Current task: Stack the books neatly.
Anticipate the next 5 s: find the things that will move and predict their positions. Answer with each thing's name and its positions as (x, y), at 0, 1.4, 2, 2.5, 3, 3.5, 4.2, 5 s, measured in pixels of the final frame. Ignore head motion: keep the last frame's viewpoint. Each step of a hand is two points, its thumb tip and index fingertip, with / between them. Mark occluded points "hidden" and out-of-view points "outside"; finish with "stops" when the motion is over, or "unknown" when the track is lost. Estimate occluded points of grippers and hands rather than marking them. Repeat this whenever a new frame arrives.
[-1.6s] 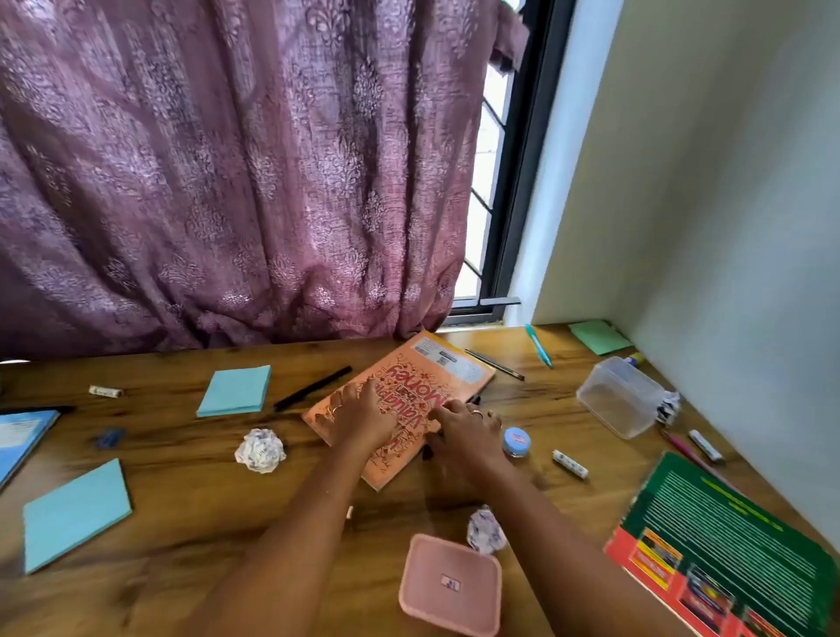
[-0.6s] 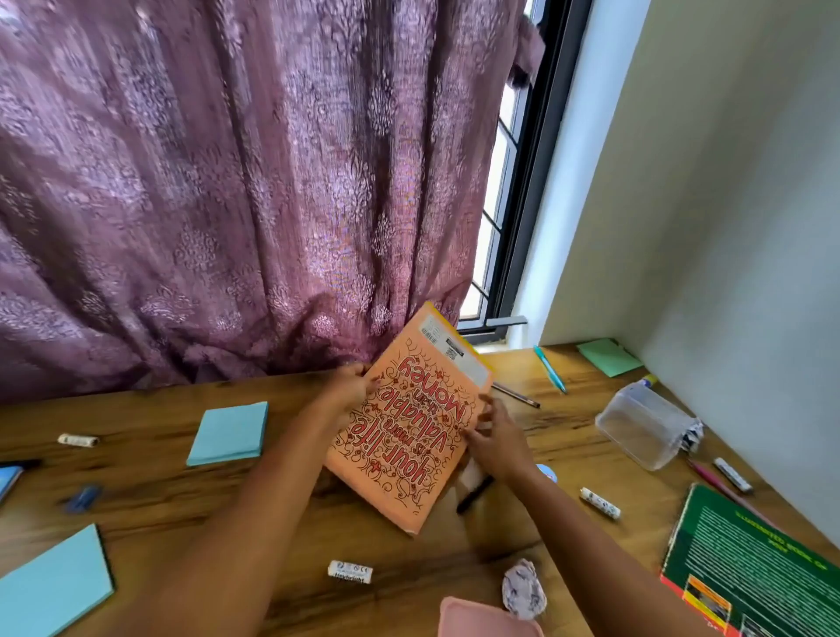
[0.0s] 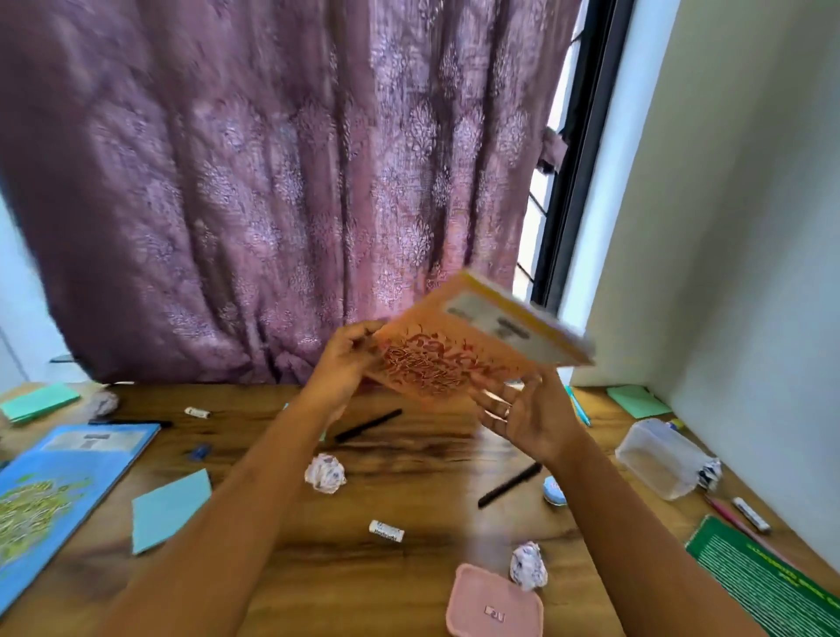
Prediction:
orange notebook with car cover: (466, 344) (76, 608) outside outside outside outside hidden hidden
blue Alpine notebook: (46, 496) (46, 496) (68, 514) (92, 501) (115, 420) (243, 440) (313, 558) (298, 555)
left hand: (383, 353)/(391, 338) (154, 596)/(162, 542) outside outside outside (32, 474)/(56, 460) (151, 595)/(165, 565) (158, 585)/(151, 540)
right hand: (527, 357)/(493, 364) (261, 586)/(276, 563) outside outside/(22, 534) (41, 452)/(60, 445) (188, 400)/(199, 409) (283, 566)/(313, 520) (260, 570)/(292, 528)

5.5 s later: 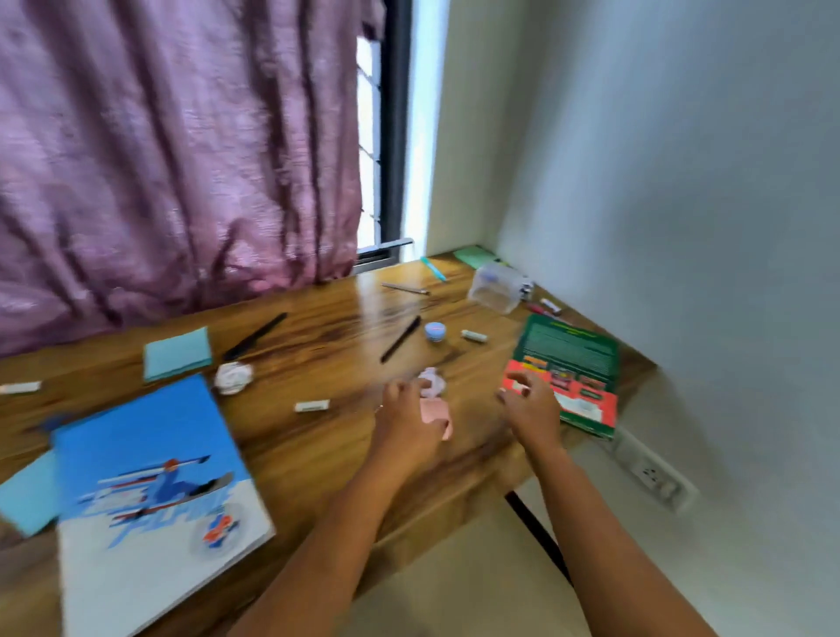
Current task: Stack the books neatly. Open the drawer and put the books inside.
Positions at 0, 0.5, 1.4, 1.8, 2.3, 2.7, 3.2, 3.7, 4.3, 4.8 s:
green and red WHY book: (564, 372) (549, 374) (514, 335) (405, 341) (193, 470) (188, 493) (179, 501) (175, 507) stops
left hand: (444, 419)/(427, 382) (591, 457)/(575, 402) (518, 311)/(512, 314) (385, 354)/(375, 349) (80, 549)/(87, 543) (89, 601)/(61, 608) (90, 598)/(58, 591) (312, 538)/(314, 498) (452, 503)/(464, 450) (476, 487)/(484, 437)
right hand: (502, 395)/(504, 379) (596, 416)/(593, 417) (572, 366)/(560, 378) (452, 351)/(450, 355) (257, 425)/(250, 443) (239, 444)/(249, 447) (238, 454)/(248, 443) (394, 485)/(394, 473) (471, 496)/(472, 495) (505, 484)/(485, 490)

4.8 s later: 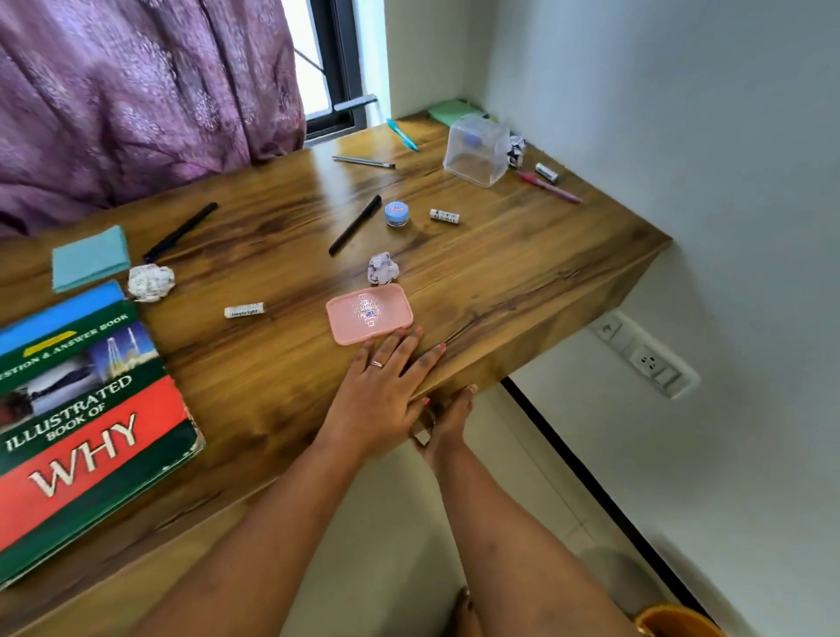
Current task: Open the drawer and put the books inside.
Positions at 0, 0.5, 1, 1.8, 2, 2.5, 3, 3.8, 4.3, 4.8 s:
blue Alpine notebook: (59, 315) (59, 315) (59, 315) (59, 315) (59, 315) (59, 315) (59, 315) (59, 315) (58, 318) (90, 312)
green and red WHY book: (72, 433) (72, 433) (72, 433) (72, 433) (72, 433) (72, 433) (72, 433) (72, 433) (78, 436) (115, 417)
wooden desk drawer: (505, 365) (502, 356) (498, 362) (478, 436) (490, 465) (487, 462) (497, 473) (545, 421) stops
left hand: (430, 392)/(439, 337) (430, 397)/(435, 341) (416, 410)/(419, 357) (410, 404)/(415, 355) (449, 456)/(433, 392) (465, 622)/(470, 556) outside (304, 633)/(287, 564) outside (1, 417)/(17, 416)
right hand: (473, 383)/(457, 388) (482, 385)/(440, 396) (484, 392)/(438, 401) (573, 448)/(563, 452) (534, 421)/(587, 394) (497, 555)/(511, 542) outside/(563, 626) outside (105, 459)/(144, 439) (117, 441)/(162, 396)

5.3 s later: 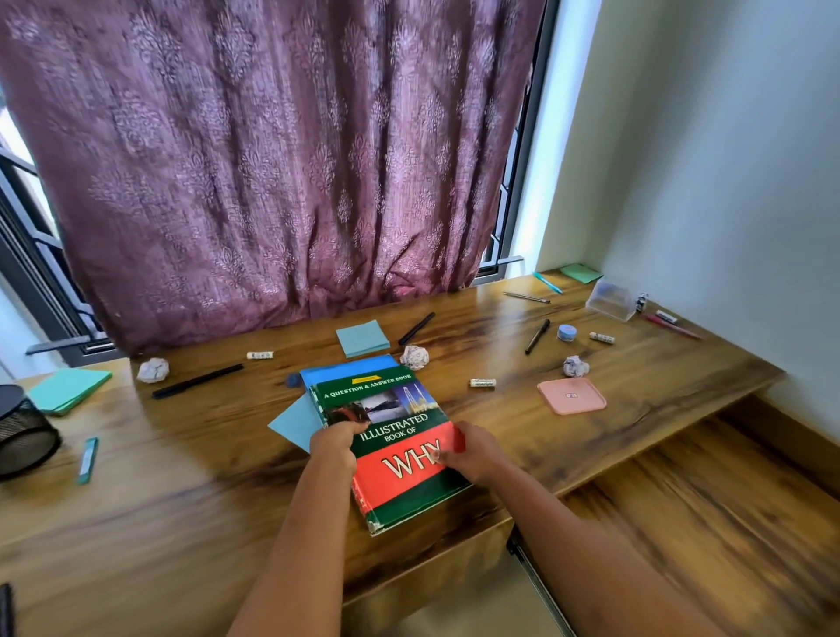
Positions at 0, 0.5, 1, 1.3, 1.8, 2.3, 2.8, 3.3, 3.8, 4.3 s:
blue Alpine notebook: (348, 370) (426, 285) (421, 305) (422, 308) (504, 292) (738, 332) (800, 476) (731, 454) (691, 426) (685, 426)
green and red WHY book: (394, 443) (423, 397) (429, 404) (429, 405) (493, 397) (765, 477) outside (786, 533) (746, 506) (739, 510)
left hand: (375, 426)/(358, 431) (397, 389)/(383, 361) (401, 362)/(391, 354) (410, 383)/(393, 378) (491, 395)/(457, 372) (823, 447)/(761, 443) outside (805, 519)/(772, 518) (755, 497)/(737, 499) (760, 512)/(738, 504)
right hand: (431, 454)/(447, 433) (450, 404)/(459, 383) (465, 415)/(475, 390) (466, 435)/(476, 407) (543, 441)/(549, 412) outside outside outside outside (837, 512)/(827, 500)

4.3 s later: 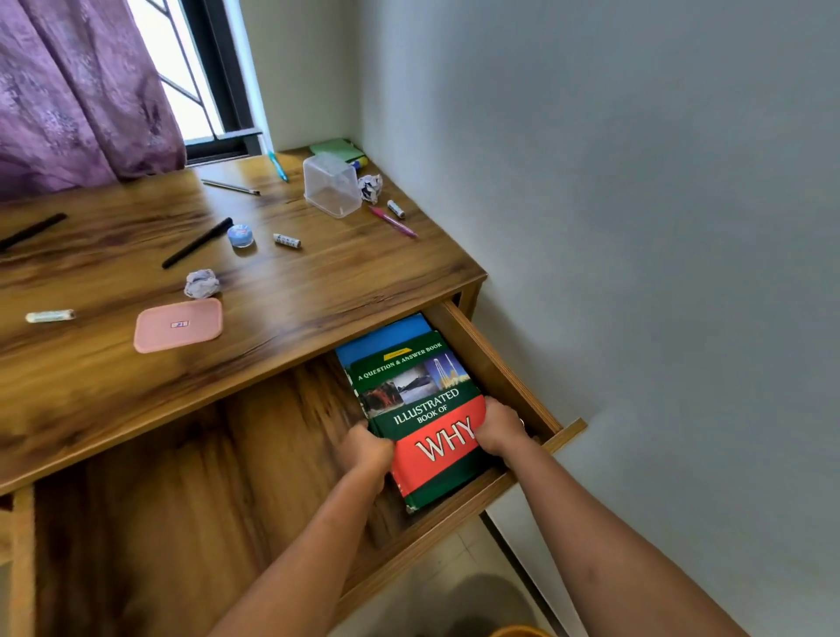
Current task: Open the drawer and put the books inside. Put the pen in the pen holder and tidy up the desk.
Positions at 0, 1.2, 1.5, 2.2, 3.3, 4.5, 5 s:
green and red WHY book: (425, 420) (434, 392) (434, 392) (434, 392) hidden hidden hidden
left hand: (392, 434)/(381, 426) (406, 460)/(390, 429) (291, 450)/(281, 424) outside outside outside outside
right hand: (467, 426)/(473, 412) (417, 464)/(420, 457) (308, 460)/(314, 440) outside outside outside outside

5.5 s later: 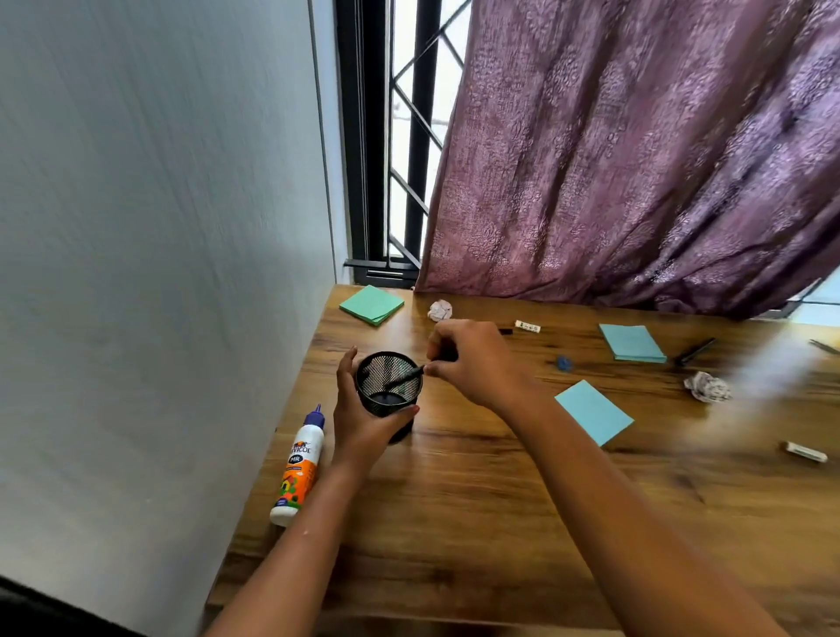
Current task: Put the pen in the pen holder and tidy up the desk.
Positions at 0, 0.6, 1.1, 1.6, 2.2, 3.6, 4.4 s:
black mesh pen holder: (388, 394) (391, 392) (389, 391) (388, 391) (393, 386) (435, 353) (498, 354)
black pen with clip: (412, 374) (377, 399) (369, 376) (368, 375) (380, 364) (426, 332) (483, 340)
slim black pen: (505, 331) (505, 331) (505, 331) (505, 331) (505, 331) (438, 326) (482, 334)
left hand: (418, 412)/(360, 348) (412, 421)/(364, 380) (409, 416)/(365, 372) (412, 416)/(367, 372) (428, 409)/(385, 363) (477, 359)/(432, 323) (536, 371)/(485, 338)
right hand: (423, 366)/(427, 356) (424, 305)/(415, 327) (424, 376)/(417, 375) (408, 363)/(393, 365) (401, 376)/(401, 373) (448, 331)/(438, 320) (564, 373)/(552, 355)

